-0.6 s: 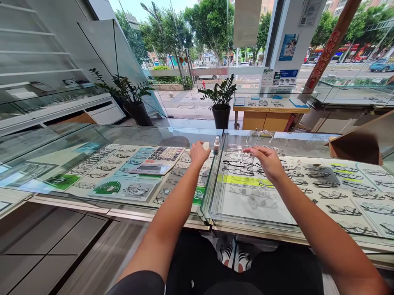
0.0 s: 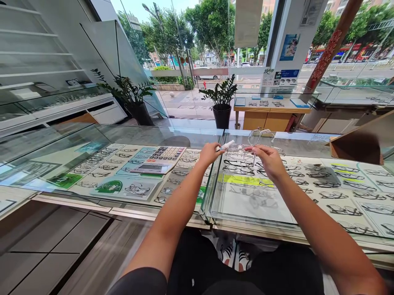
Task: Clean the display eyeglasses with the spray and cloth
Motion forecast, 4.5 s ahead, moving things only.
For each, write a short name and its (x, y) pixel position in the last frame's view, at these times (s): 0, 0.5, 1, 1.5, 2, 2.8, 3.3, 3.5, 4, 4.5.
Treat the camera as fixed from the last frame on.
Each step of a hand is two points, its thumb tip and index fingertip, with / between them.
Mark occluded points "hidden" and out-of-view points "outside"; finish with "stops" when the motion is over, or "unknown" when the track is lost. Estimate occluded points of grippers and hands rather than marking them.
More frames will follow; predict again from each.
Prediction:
small spray bottle: (225, 147) (208, 142) stops
beige cleaning cloth: (217, 149) (206, 146) (202, 135) (235, 153) (238, 155) (242, 165) (244, 165) (244, 163) (244, 161) (240, 159)
left hand: (224, 150)/(221, 148) (212, 147)/(208, 146) (202, 130)/(202, 125) (238, 145)/(233, 146) (236, 143)/(235, 147) (247, 154)/(246, 158) (251, 162)/(253, 154) (248, 156)/(251, 153) (246, 153)/(252, 153) (246, 151)/(248, 153)

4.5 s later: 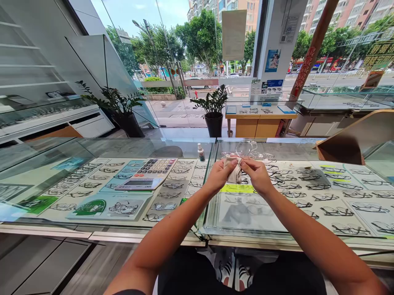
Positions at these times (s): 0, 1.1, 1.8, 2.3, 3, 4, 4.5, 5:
beige cleaning cloth: (233, 170) (229, 161) (229, 162) (229, 162) (213, 155) (221, 164) (215, 164) (190, 119)
clear-framed eyeglasses: (238, 157) (237, 162) (237, 164) (237, 168) (235, 156) (235, 160) (238, 157) (247, 98)
left hand: (238, 161)/(241, 162) (227, 153)/(233, 159) (231, 157)/(232, 159) (227, 154)/(231, 160) (226, 154)/(222, 158) (239, 168)/(232, 148) (234, 162)/(224, 144) (231, 117)/(200, 86)
right hand: (239, 162)/(234, 161) (236, 168)/(237, 173) (237, 168)/(238, 175) (235, 169)/(236, 176) (251, 155)/(251, 160) (246, 161)/(247, 168) (247, 164)/(246, 152) (263, 125)/(286, 80)

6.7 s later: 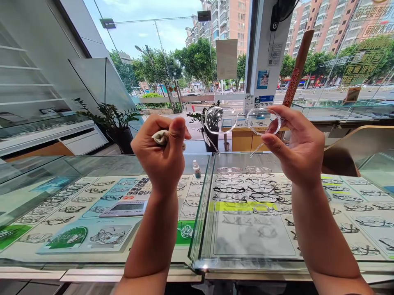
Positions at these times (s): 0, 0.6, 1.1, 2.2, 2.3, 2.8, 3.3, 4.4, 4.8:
beige cleaning cloth: (161, 138) (172, 138) (173, 138) (161, 137) (161, 137) (161, 137) (191, 141) stops
clear-framed eyeglasses: (243, 120) (243, 120) (244, 120) (241, 120) (241, 120) (241, 121) (238, 119) (229, 118) (233, 122)
left hand: (185, 121)/(185, 136) (192, 124)/(195, 131) (193, 124)/(192, 130) (183, 122)/(183, 134) (183, 122)/(184, 134) (184, 120)/(182, 139) (226, 144)/(203, 116) (218, 134)/(195, 116) (222, 136)/(200, 116)
right hand: (259, 141)/(269, 110) (259, 140)/(269, 110) (260, 139)/(269, 110) (257, 140)/(267, 111) (257, 140)/(267, 110) (256, 141)/(267, 110) (254, 142)/(268, 105) (269, 123)/(265, 115) (267, 122)/(265, 119)

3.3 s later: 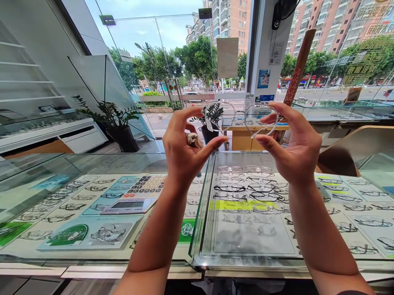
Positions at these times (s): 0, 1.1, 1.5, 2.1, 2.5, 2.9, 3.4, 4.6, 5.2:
beige cleaning cloth: (193, 139) (190, 139) (193, 139) (192, 139) (193, 138) (191, 142) (207, 148) (206, 168) (218, 180)
clear-framed eyeglasses: (239, 117) (231, 116) (235, 120) (233, 122) (232, 122) (231, 124) (239, 120) (234, 203) (238, 202)
left hand: (227, 143)/(204, 114) (219, 133)/(197, 114) (223, 134)/(202, 114) (223, 135)/(201, 114) (223, 135)/(200, 114) (229, 139)/(195, 120) (223, 126)/(217, 128) (215, 166)/(212, 170) (225, 182)/(222, 184)
right hand: (255, 140)/(270, 104) (270, 122)/(267, 113) (268, 121)/(267, 118) (267, 122)/(260, 120) (266, 123)/(260, 122) (266, 124)/(258, 126) (249, 135)/(249, 125) (225, 202)/(228, 203) (230, 208)/(232, 213)

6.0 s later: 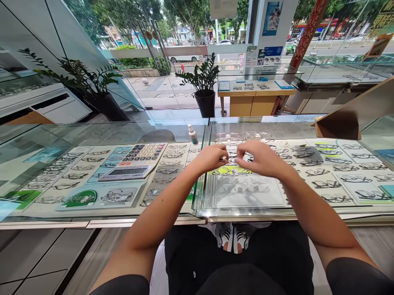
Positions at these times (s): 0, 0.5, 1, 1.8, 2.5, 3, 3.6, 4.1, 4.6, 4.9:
beige cleaning cloth: (224, 158) (224, 157) (224, 159) (204, 107) (211, 100) (216, 102) (205, 92) (211, 98) (193, 95) (174, 121)
dark thin-framed eyeglasses: (233, 159) (234, 156) (233, 155) (228, 93) (244, 79) (243, 88) (228, 77) (238, 81) (236, 82) (247, 74)
left hand: (227, 161)/(226, 162) (228, 161)/(227, 161) (227, 161)/(227, 163) (227, 94)/(223, 104) (246, 97)/(240, 89) (246, 103)/(241, 98) (239, 86)/(230, 88) (243, 95)/(235, 95) (223, 84)/(216, 91) (179, 114)/(182, 121)
right hand: (237, 161)/(241, 164) (251, 144)/(254, 145) (252, 147)/(256, 147) (243, 115)/(243, 114) (252, 90)/(254, 95) (258, 79)/(306, 20) (270, 103)/(272, 73) (231, 112)/(227, 93) (231, 106)/(224, 86) (238, 100)/(230, 81)

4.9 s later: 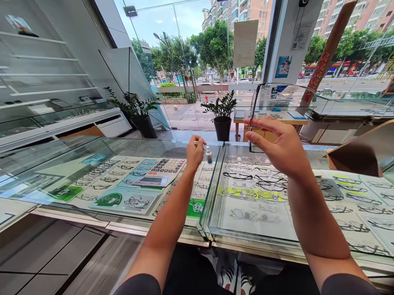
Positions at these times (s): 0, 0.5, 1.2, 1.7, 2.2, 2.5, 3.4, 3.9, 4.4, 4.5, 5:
small spray bottle: (209, 154) (209, 154) (207, 154) (206, 151) (210, 157) (211, 157) (220, 161) (207, 151) (205, 154) stops
beige cleaning cloth: (197, 143) (196, 148) (201, 154) (207, 160) hidden hidden hidden hidden hidden hidden (206, 127)
dark thin-framed eyeglasses: (253, 119) (260, 117) (258, 121) (244, 142) (225, 149) (222, 151) (225, 144) (234, 142) (238, 138) (239, 137) (256, 124)
left hand: (201, 138)/(203, 143) (206, 145)/(198, 144) (215, 154)/(211, 154) (210, 150)/(213, 154) (212, 143)/(219, 161) (215, 146)/(218, 164) (226, 152)/(222, 170) (211, 153)/(209, 155) (211, 156)/(208, 156) (208, 154)/(206, 154) (207, 127)/(209, 121)
right hand: (246, 134)/(242, 122) (252, 131)/(249, 122) (252, 131)/(249, 131) (243, 138)/(243, 143) (228, 153)/(229, 159) (225, 156)/(227, 162) (227, 146)/(227, 152) (234, 140)/(234, 144) (238, 136)/(237, 141) (239, 135)/(238, 140) (255, 124)/(251, 130)

